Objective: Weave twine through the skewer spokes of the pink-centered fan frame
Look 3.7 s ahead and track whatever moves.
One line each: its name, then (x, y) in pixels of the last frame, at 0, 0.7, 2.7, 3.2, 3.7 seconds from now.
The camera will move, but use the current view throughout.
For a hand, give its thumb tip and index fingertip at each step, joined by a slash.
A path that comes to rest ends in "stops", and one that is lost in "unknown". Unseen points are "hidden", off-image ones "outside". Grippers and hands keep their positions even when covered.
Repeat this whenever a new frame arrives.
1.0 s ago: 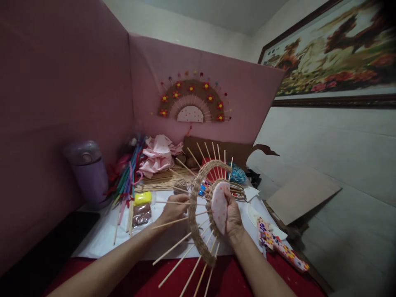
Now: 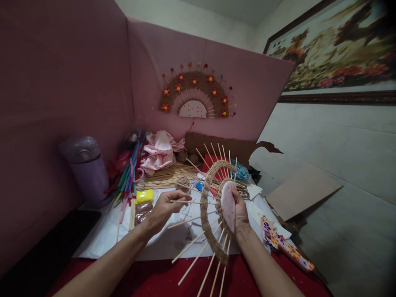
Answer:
pink-centered skewer fan frame: (218, 205) (219, 204) (221, 200) (221, 198) (221, 197)
jute twine strand: (191, 198) (173, 184) (196, 200) (177, 191) (172, 183)
left hand: (188, 199)/(190, 199) (171, 179)/(175, 188) (188, 209)/(195, 202) (179, 190)/(179, 198) (174, 184)/(173, 189)

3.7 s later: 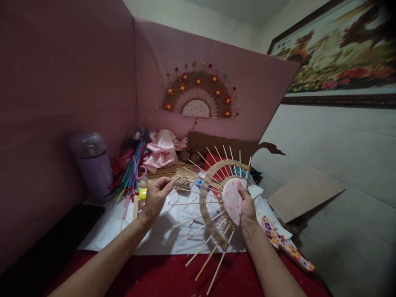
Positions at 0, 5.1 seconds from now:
jute twine strand: (175, 181) (187, 191)
left hand: (177, 182)/(175, 187) (187, 192)/(184, 200)

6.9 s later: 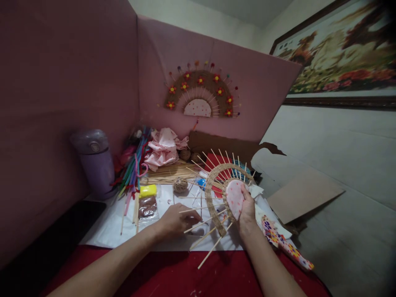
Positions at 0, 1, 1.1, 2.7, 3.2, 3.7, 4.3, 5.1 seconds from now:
pink-centered skewer fan frame: (226, 191) (224, 192) (224, 192) hidden (240, 186) (241, 186) (231, 188) (232, 186)
jute twine strand: (201, 216) (204, 219) (204, 219) (196, 203) (197, 205) (202, 205) (212, 215) (212, 216)
left hand: (197, 222)/(200, 223) (200, 229)/(199, 233) (202, 230)/(199, 233) (190, 203)/(194, 208) (192, 209)/(195, 212) (193, 212)/(201, 210) (200, 225)/(211, 221) (202, 228)/(212, 225)

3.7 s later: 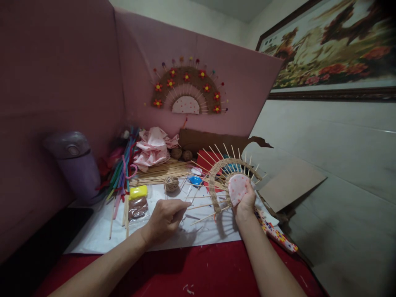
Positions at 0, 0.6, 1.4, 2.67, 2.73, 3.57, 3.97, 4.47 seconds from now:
pink-centered skewer fan frame: (231, 181) (221, 183) (223, 182) (227, 182) (227, 182) (232, 179) (231, 174) (225, 173)
jute twine strand: (192, 202) (203, 211) (203, 213) (198, 207) (197, 207) (192, 199) (195, 205) (199, 205)
left hand: (184, 210)/(192, 207) (192, 222)/(202, 217) (193, 224)/(203, 221) (189, 214)/(196, 212) (190, 214)/(196, 213) (186, 209)/(190, 205) (189, 213)/(195, 212) (190, 217)/(200, 210)
right hand: (248, 180)/(240, 176) (238, 181)/(230, 179) (240, 180)/(232, 178) (243, 182)/(236, 179) (244, 182)/(236, 179) (253, 181)/(244, 177) (253, 181)/(241, 176) (246, 178)/(236, 176)

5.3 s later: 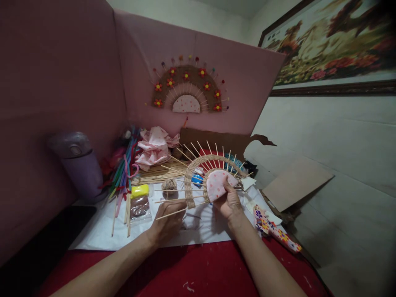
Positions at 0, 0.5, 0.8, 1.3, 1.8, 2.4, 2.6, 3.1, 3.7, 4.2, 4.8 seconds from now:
jute twine strand: (187, 207) (185, 208) (184, 207) (183, 203) (183, 193) (185, 195) (183, 193) (183, 191) (183, 191) (184, 192) (185, 194)
left hand: (181, 211)/(189, 213) (184, 207)/(189, 214) (185, 206)/(192, 208) (182, 202)/(188, 206) (182, 194)/(181, 198) (182, 197)/(183, 196) (180, 196)/(182, 194) (179, 194)/(181, 192) (180, 195)/(181, 194) (181, 196)/(183, 196) (181, 197)/(184, 196)
right hand: (223, 176)/(220, 175) (215, 179)/(211, 178) (212, 182)/(209, 180) (212, 183)/(211, 180) (213, 183)/(214, 179) stops

